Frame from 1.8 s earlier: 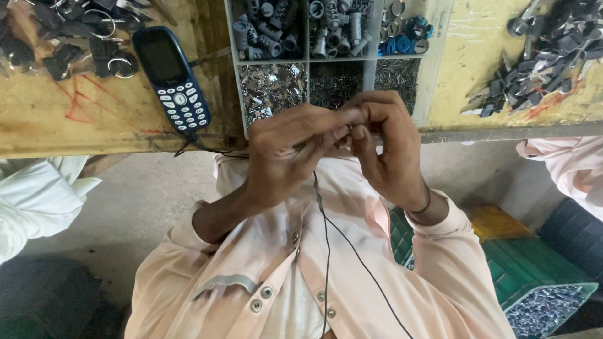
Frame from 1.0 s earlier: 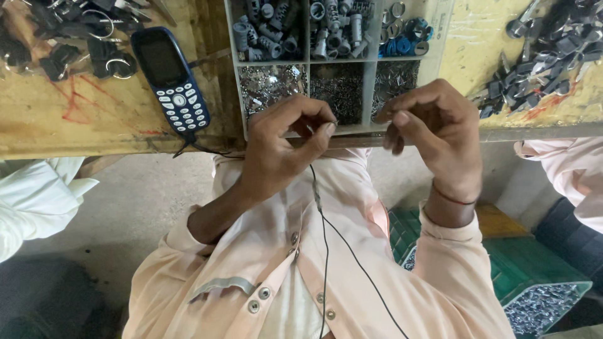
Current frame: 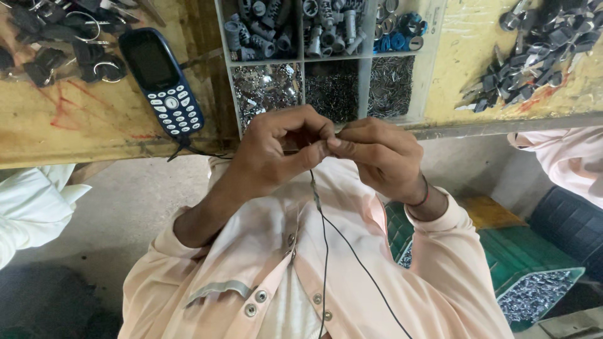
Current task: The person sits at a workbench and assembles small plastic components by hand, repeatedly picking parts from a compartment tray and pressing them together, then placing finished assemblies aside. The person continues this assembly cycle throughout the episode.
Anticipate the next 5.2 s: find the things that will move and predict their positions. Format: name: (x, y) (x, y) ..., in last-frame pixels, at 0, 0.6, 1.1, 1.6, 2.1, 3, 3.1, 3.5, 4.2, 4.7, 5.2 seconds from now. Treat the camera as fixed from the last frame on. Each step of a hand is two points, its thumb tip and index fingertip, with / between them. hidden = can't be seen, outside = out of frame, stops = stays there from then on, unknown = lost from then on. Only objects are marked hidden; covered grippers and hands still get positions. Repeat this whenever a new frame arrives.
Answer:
grey lock cylinder: hidden hidden hidden hidden (351, 121) (332, 132) (332, 136) (336, 132) (324, 137) (320, 138) (329, 130)
blue lock cap: hidden hidden hidden hidden hidden hidden hidden (401, 5) (331, 139) (332, 142) (340, 133)
tiny metal lock shutter: (331, 140) (344, 141) (332, 133) (334, 130) (340, 125) hidden hidden hidden hidden hidden hidden
left hand: (329, 149)/(330, 142) (334, 143)/(341, 138) (332, 142)/(329, 133) (325, 135)/(330, 130) (335, 128)/(329, 125) (330, 140)/(332, 128) (327, 142)/(331, 132) (324, 141)/(332, 134) (318, 156)/(325, 136) (330, 147)/(335, 130) (331, 135)/(342, 120)
right hand: (335, 147)/(336, 143) (352, 131)/(358, 134) (342, 133)/(344, 129) outside (360, 114)/(351, 104) (388, 28)/(388, 26) outside (400, 15)/(404, 7) (337, 138)/(337, 106) (471, 45)/(486, 29) (530, 24)/(530, 16)

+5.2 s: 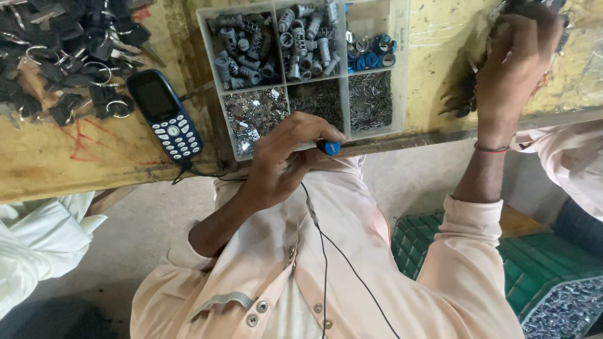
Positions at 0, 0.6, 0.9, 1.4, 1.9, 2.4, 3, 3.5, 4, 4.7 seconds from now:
grey lock cylinder: (323, 146) (317, 146) (354, 110) (434, 33) stops
blue lock cap: (332, 148) (325, 146) (359, 113) (430, 45) stops
pair of black-headed keys on a ring: hidden (363, 140) (338, 155) (426, 70) stops
tiny metal lock shutter: hidden hidden hidden hidden hidden (294, 135) (334, 135) (335, 138) (333, 143) (327, 133)
left hand: (325, 150)/(332, 135) (315, 150)/(322, 131) (334, 158)/(337, 135) (276, 137)/(270, 127) (265, 136)/(261, 127) (291, 135)/(291, 126) (327, 137)/(328, 124) (323, 146)/(329, 135) (324, 145)/(328, 135) (320, 137)/(322, 132)
right hand: (505, 33)/(504, 26) (374, 130)/(364, 122) (353, 145)/(337, 125) (434, 76)/(439, 51) (314, 122)/(315, 110) (314, 123)/(318, 114) (342, 132)/(344, 126) (333, 137)/(340, 128) (333, 143)/(342, 139) (370, 110)/(377, 103)

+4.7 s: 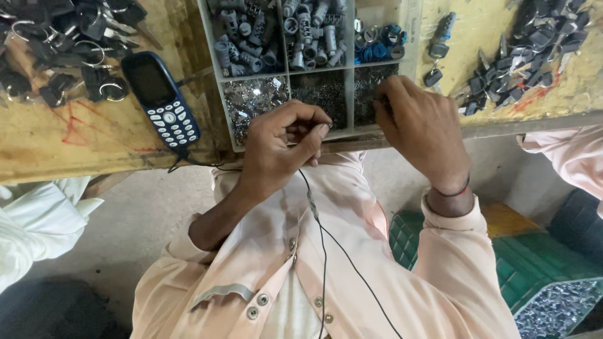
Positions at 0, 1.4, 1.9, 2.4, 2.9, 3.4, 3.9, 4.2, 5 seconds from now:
grey lock cylinder: hidden hidden hidden hidden (359, 120) (347, 134) (331, 133) (328, 131) (340, 142)
tiny metal lock shutter: (329, 126) (338, 128) (333, 138) (341, 134) (340, 143) (338, 135) hidden hidden hidden
left hand: (322, 130)/(324, 125) (329, 128)/(335, 123) (332, 142)/(331, 135) (333, 138)/(340, 132) (329, 145)/(336, 138) (333, 140)/(329, 136) (333, 134)/(325, 128) (329, 142)/(326, 119) (336, 156)/(330, 153)
right hand: (374, 103)/(382, 97) (344, 132)/(351, 128) (344, 137)/(349, 136) outside (353, 128)/(353, 109) (359, 123)/(349, 113) (355, 138)/(334, 121) (363, 88)/(361, 84) (361, 140)/(353, 129)

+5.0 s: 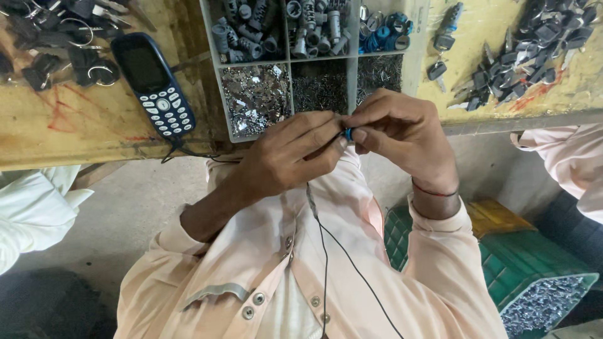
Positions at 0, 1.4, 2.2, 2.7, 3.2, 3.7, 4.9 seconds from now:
grey lock cylinder: (453, 15) (331, 104) hidden hidden hidden hidden hidden
blue lock cap: (449, 28) (343, 105) hidden hidden hidden hidden hidden
pair of black-headed keys on a ring: (440, 57) (358, 114) hidden hidden hidden hidden hidden
tiny metal lock shutter: hidden hidden hidden hidden (284, 117) (339, 111) (328, 119)
left hand: (335, 150)/(330, 146) (333, 138)/(334, 119) (281, 109)/(273, 104) (275, 115)/(269, 112) (282, 121)/(280, 112) (326, 119)/(330, 103) (325, 120)/(321, 114)
right hand: (361, 134)/(353, 122) (355, 130)/(383, 116) (336, 97)/(342, 84) (328, 100)/(331, 91) (345, 93)/(342, 95) (345, 110)/(327, 109) (379, 98)/(387, 96)

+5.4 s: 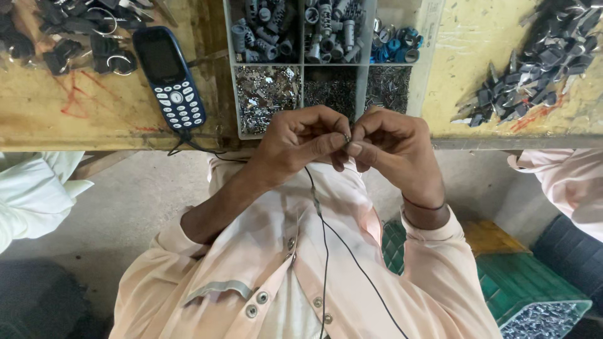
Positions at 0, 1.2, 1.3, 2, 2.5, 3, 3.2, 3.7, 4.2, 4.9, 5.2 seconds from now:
grey lock cylinder: hidden (366, 67) (359, 112) (340, 130) (342, 138) (345, 126) (345, 127) (320, 136) (323, 136) (413, 74) (460, 42)
blue lock cap: hidden hidden hidden hidden hidden (371, 117) (358, 125) (328, 137) (332, 139) (421, 79) (464, 50)
pair of black-headed keys on a ring: hidden hidden hidden hidden hidden hidden hidden hidden hidden (353, 152) (467, 67)
left hand: (338, 140)/(346, 135) (336, 134)/(342, 131) (337, 134)/(343, 131) (338, 129)/(331, 126) (335, 149)/(338, 136) (331, 141)/(342, 129) (336, 143)/(341, 133) (325, 144)/(328, 125) (320, 135)/(331, 124) (348, 160)/(352, 127) (286, 114)/(278, 107)
right hand: (353, 146)/(357, 144) (365, 80)/(376, 62) (364, 120)/(367, 89) (358, 125)/(346, 117) (403, 34)/(404, 26) (373, 133)/(383, 105) (363, 133)/(360, 115) (335, 141)/(341, 118) (497, 78)/(504, 77) (363, 153)/(360, 109) (460, 79)/(471, 58)

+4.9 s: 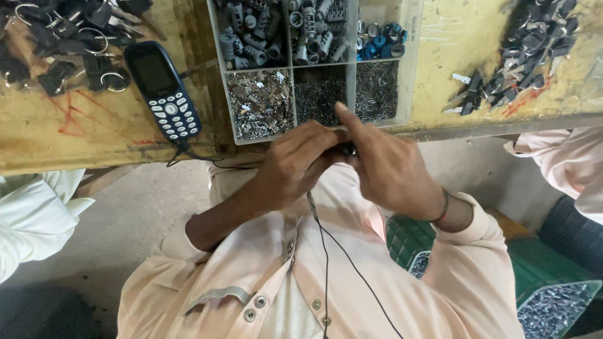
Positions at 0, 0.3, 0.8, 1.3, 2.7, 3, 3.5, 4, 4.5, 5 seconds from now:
grey lock cylinder: (401, 68) (442, 33) stops
blue lock cap: (409, 72) (449, 41) stops
pair of black-headed keys on a ring: (349, 149) (454, 57) stops
tiny metal lock shutter: hidden hidden hidden (286, 113) (270, 113) (271, 118) (327, 125) (336, 126) (337, 147) (324, 138)
left hand: (344, 157)/(346, 125) (280, 118)/(272, 111) (285, 122)/(276, 119) (275, 124)/(280, 111) (266, 117)/(268, 110) (270, 116)/(263, 112) (320, 126)/(320, 114) (323, 141)/(330, 124) (328, 148)/(333, 144) (321, 140)/(320, 133)
right hand: (360, 150)/(352, 106) (448, 69)/(457, 48) (328, 110)/(330, 99) (347, 101)/(346, 94) (344, 100)/(348, 96) (342, 107)/(346, 104) (338, 121)/(345, 116) (340, 126)/(345, 117) (345, 139)/(347, 125) (385, 104)/(388, 103)

